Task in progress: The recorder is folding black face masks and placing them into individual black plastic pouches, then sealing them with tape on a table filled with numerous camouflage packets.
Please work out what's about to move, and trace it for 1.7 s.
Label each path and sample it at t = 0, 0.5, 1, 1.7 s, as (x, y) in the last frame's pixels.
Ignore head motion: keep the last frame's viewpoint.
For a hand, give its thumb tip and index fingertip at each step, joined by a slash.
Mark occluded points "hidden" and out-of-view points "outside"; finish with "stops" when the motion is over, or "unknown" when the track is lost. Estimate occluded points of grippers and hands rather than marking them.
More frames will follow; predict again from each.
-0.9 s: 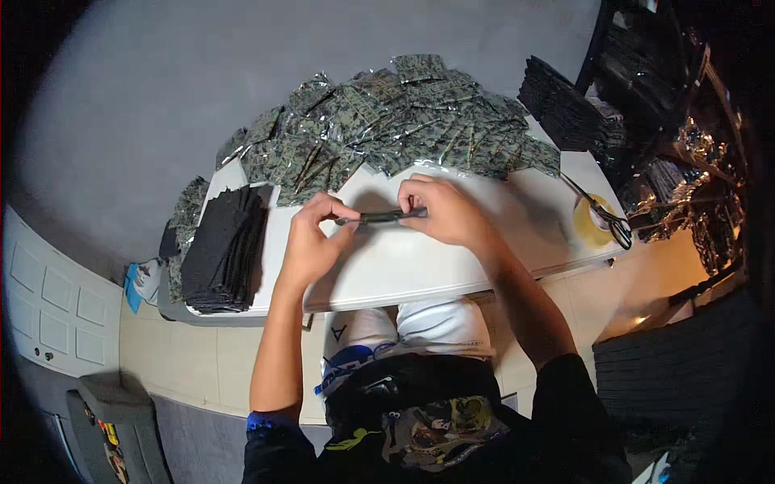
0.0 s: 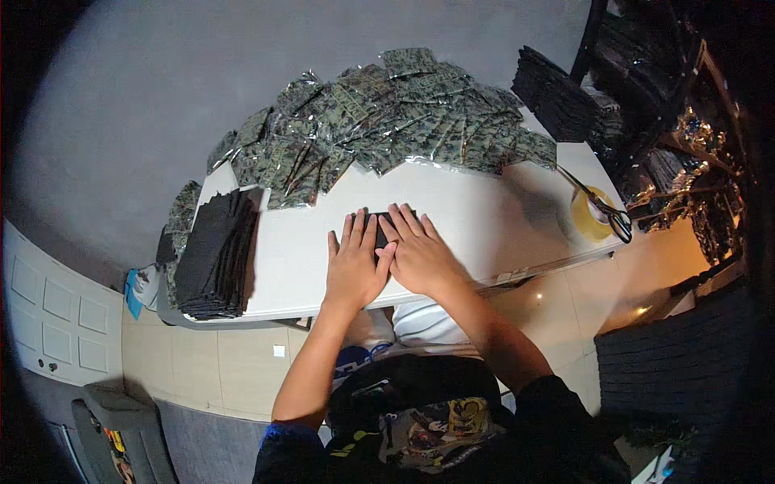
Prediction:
black plastic pouch with mask: (383, 231) (385, 236) (381, 239) (426, 217)
left hand: (392, 248)/(371, 217) (382, 248)/(365, 219) (365, 225)/(345, 218) (377, 190)/(391, 202)
right hand: (389, 252)/(387, 216) (391, 259)/(398, 223) (402, 264)/(408, 230) (455, 199)/(453, 197)

